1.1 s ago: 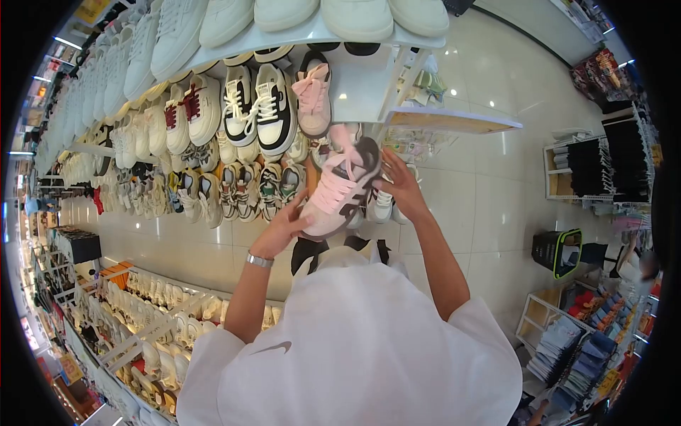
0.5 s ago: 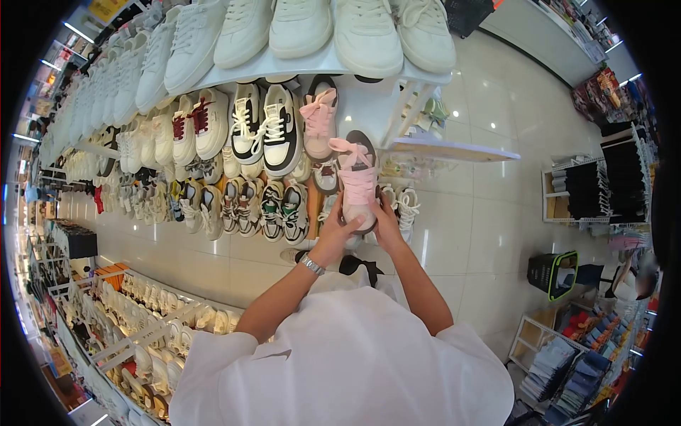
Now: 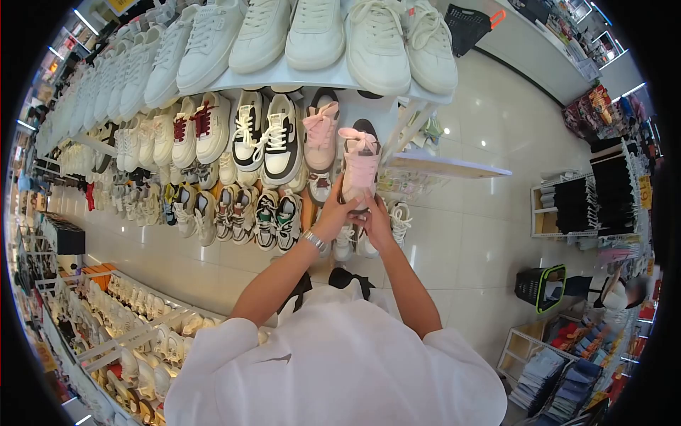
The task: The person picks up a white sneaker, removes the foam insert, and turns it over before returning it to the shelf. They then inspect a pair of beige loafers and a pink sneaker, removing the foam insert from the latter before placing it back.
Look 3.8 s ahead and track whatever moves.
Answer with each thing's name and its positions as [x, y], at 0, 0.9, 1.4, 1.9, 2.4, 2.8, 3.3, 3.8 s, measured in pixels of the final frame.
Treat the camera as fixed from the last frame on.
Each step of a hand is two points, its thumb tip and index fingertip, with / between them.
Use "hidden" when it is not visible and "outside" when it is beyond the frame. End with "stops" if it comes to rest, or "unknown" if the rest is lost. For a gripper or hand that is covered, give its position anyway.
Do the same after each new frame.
pink and brown sneaker with pink laces: [360, 165] [351, 137] [349, 137] [349, 137] [349, 137] hidden hidden hidden
left hand: [359, 198]/[344, 176] [298, 237]/[303, 232] [190, 287]/[191, 282] [204, 316]/[208, 314] [145, 294]/[147, 293] [140, 292]/[141, 289] [123, 284]/[124, 282] [105, 263]/[107, 262]
right hand: [368, 195]/[363, 192] [365, 175]/[355, 177] [236, 264]/[235, 261] [239, 239]/[241, 238] [168, 231]/[169, 230] [140, 214]/[141, 213] [140, 236]/[144, 233] [116, 225]/[118, 226]

